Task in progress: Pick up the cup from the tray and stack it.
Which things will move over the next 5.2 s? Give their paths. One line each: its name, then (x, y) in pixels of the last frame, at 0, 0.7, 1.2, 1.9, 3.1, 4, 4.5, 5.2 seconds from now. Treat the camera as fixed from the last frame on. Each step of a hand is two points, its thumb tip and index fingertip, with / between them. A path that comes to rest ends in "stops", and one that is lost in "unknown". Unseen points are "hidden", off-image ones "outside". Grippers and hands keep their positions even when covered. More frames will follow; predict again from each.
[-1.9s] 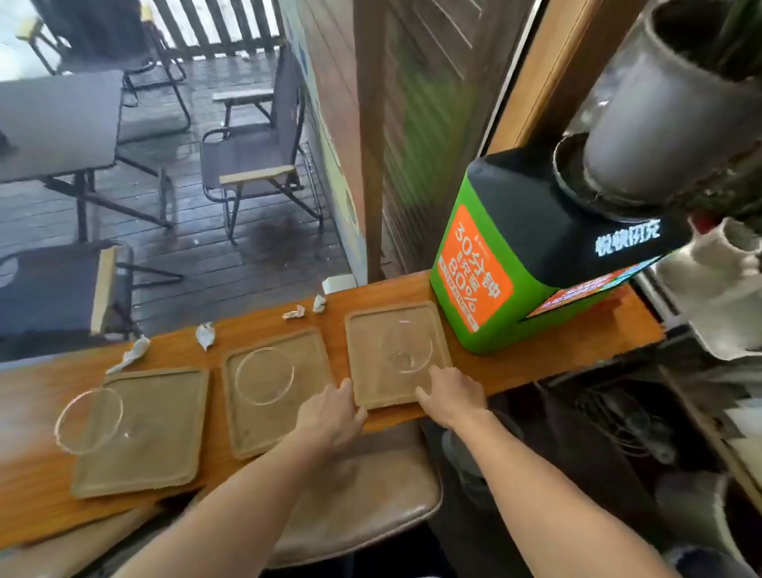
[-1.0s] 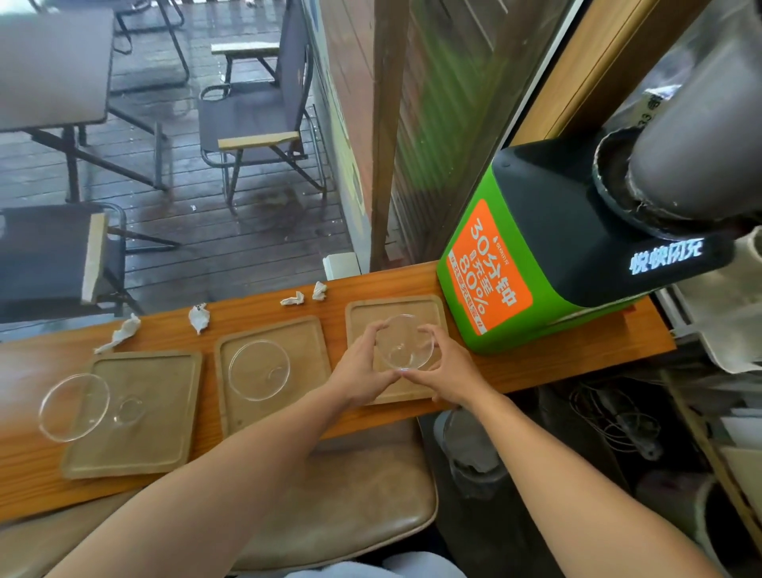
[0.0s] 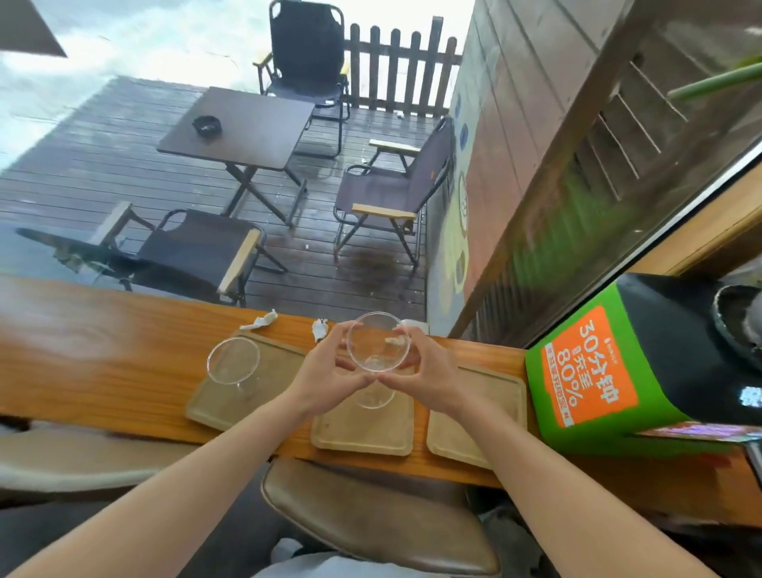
clear plastic cup: (379, 344) (376, 371) (375, 382) (372, 383) (366, 388) stops
clear plastic cup: (236, 366) (236, 366) (236, 366) (236, 366) (236, 366) (236, 366) (236, 366) (253, 349)
left hand: (382, 375)/(365, 324) (380, 396)/(363, 350) (378, 403)/(361, 362) (377, 408)/(361, 371) (268, 335)/(266, 322) (191, 357)/(197, 344) (208, 386)/(212, 335) (239, 366)/(247, 328)
right hand: (369, 373)/(389, 329) (372, 396)/(388, 353) (375, 406)/(382, 359) (373, 411)/(379, 368) (302, 315)/(303, 306) (251, 369)/(267, 330) (244, 393)/(284, 345) (244, 370)/(273, 336)

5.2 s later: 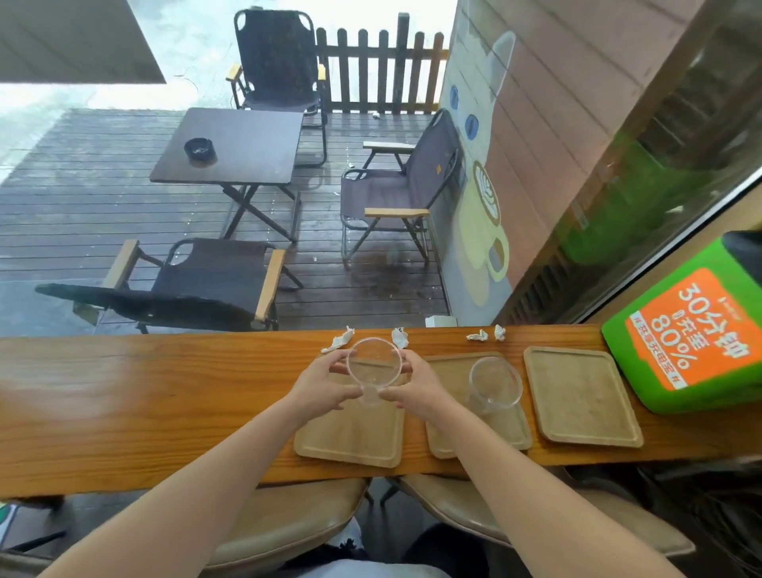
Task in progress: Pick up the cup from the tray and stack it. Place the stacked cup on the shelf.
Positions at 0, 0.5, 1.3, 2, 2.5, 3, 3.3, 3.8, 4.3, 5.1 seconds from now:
clear plastic cup: (374, 368) (436, 315) (519, 343) (509, 363) (500, 374) (497, 376) (494, 379) (482, 384) (483, 380) (583, 431)
left hand: (368, 389)/(359, 348) (429, 335)/(422, 299) (514, 355)/(507, 323) (501, 376)/(488, 343) (489, 393)/(481, 352) (487, 401)/(483, 354) (485, 405)/(482, 357) (474, 412)/(472, 368) (499, 394)/(474, 363) (598, 477)/(583, 419)
right hand: (372, 392)/(386, 352) (438, 337)/(454, 302) (520, 357)/(536, 331) (511, 380)/(529, 358) (502, 392)/(518, 365) (503, 396)/(517, 370) (501, 399)/(515, 372) (492, 413)/(500, 375) (477, 406)/(479, 371) (564, 466)/(575, 420)

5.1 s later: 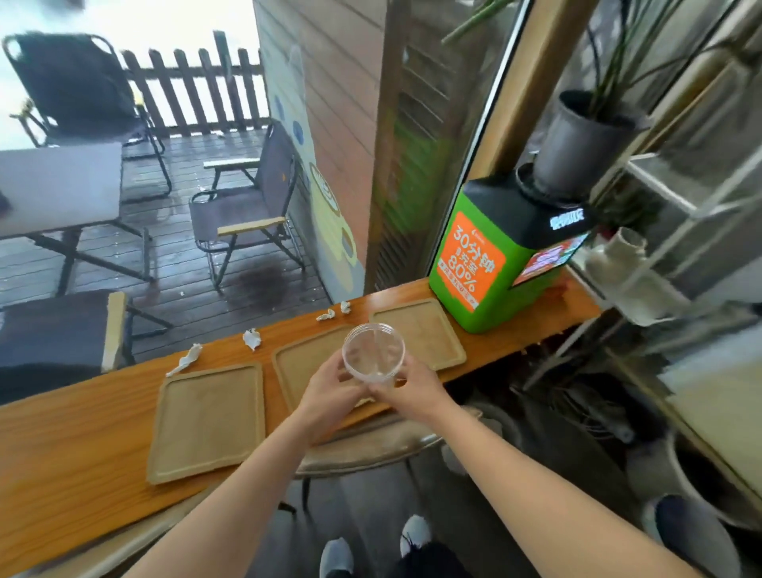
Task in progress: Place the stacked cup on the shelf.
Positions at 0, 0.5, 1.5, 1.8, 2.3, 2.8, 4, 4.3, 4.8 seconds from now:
clear plastic cup: hidden (456, 390) (711, 478) (739, 483) outside (744, 358) outside hidden hidden
clear plastic cup: (374, 355) (453, 357) (677, 429) (706, 435) (737, 380) (724, 341) (751, 283) (694, 289) (647, 292)
left hand: (386, 385)/(372, 345) (471, 393)/(453, 345) (716, 487)/(698, 431) (742, 486)/(723, 429) outside/(758, 372) (754, 354)/(744, 326) outside (731, 294)/(703, 276) (666, 295)/(655, 276)
right hand: (359, 386)/(376, 350) (442, 391)/(473, 347) (700, 475)/(716, 438) (734, 478)/(749, 444) (755, 396)/outside (731, 352)/(758, 338) outside (724, 293)/(720, 281) (676, 295)/(674, 283)

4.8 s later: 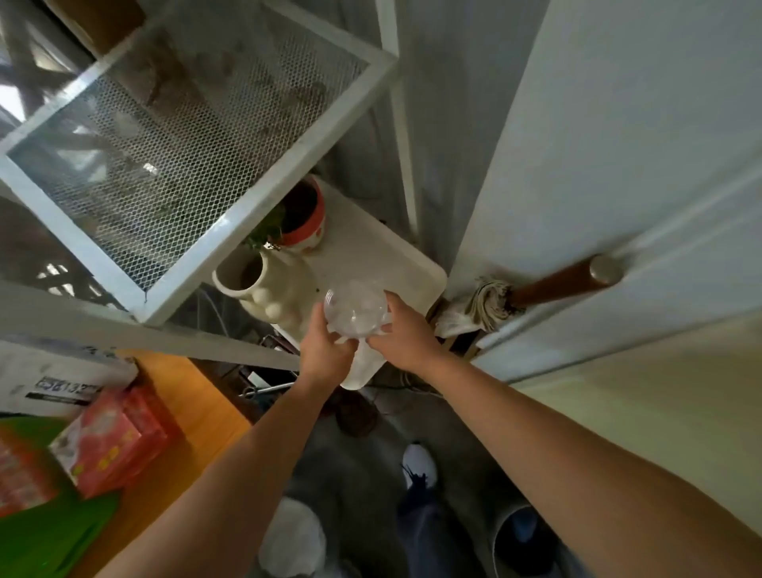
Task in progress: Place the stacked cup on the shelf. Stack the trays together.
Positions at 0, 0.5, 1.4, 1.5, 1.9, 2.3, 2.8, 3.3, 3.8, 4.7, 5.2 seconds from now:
left hand: (356, 338)/(337, 297) (352, 344)/(334, 301) outside outside outside outside outside outside outside outside outside
right hand: (366, 336)/(375, 292) (370, 342)/(381, 301) (254, 540)/(277, 528) outside outside outside outside outside outside outside outside

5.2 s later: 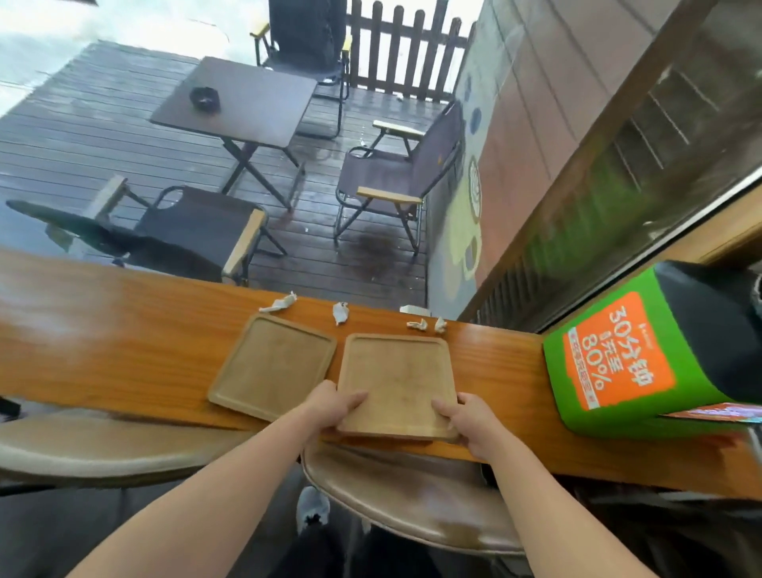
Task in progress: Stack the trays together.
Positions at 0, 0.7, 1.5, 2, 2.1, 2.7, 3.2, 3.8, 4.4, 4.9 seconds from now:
left hand: (367, 388)/(342, 393) (362, 387)/(347, 389) (361, 399)/(346, 393) (347, 414)/(339, 386) (348, 414)/(340, 388) (344, 414)/(335, 394) (338, 399)/(330, 384) (239, 362)/(220, 341) (247, 365)/(215, 366) (235, 365)/(210, 381)
right hand: (430, 400)/(435, 403) (428, 401)/(427, 402) (425, 405)/(442, 400) (430, 416)/(437, 403) (432, 421)/(438, 405) (431, 421)/(437, 408) (429, 407)/(451, 399) (297, 379)/(319, 369) (296, 382)/(335, 390) (292, 384)/(319, 393)

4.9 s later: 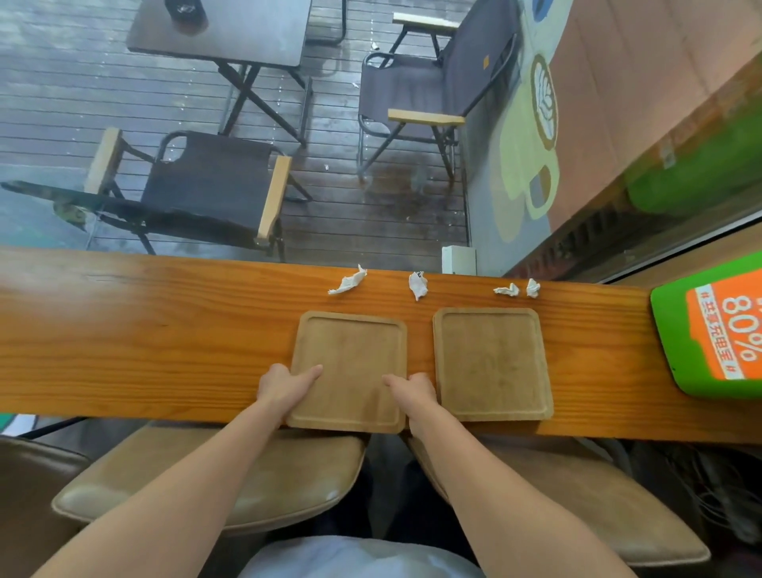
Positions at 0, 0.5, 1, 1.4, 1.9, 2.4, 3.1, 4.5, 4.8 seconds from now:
square wooden tray: (492, 364) (492, 364) (492, 364) (491, 366) (491, 368) (490, 371) (490, 370) (560, 338) (605, 396)
square wooden tray: hidden hidden hidden hidden hidden hidden (495, 379) (565, 355) (609, 416)
square wooden tray: (349, 371) (413, 348) (508, 357) (497, 358) (494, 356) (491, 358) (493, 358) (572, 331) (624, 393)
left hand: (320, 363)/(292, 378) (390, 352)/(362, 354) (486, 360)/(453, 357) (474, 365)/(441, 360) (452, 374)/(438, 360) (450, 381)/(432, 376) (460, 355)/(434, 361) (561, 306)/(492, 299) (620, 365)/(539, 341)
right hand: (386, 377)/(410, 379) (457, 353)/(470, 344) (551, 366)/(552, 364) (542, 367)/(540, 364) (544, 370)/(546, 356) (534, 384)/(542, 376) (530, 362)/(548, 363) (626, 345)/(614, 344) (681, 420)/(653, 412)

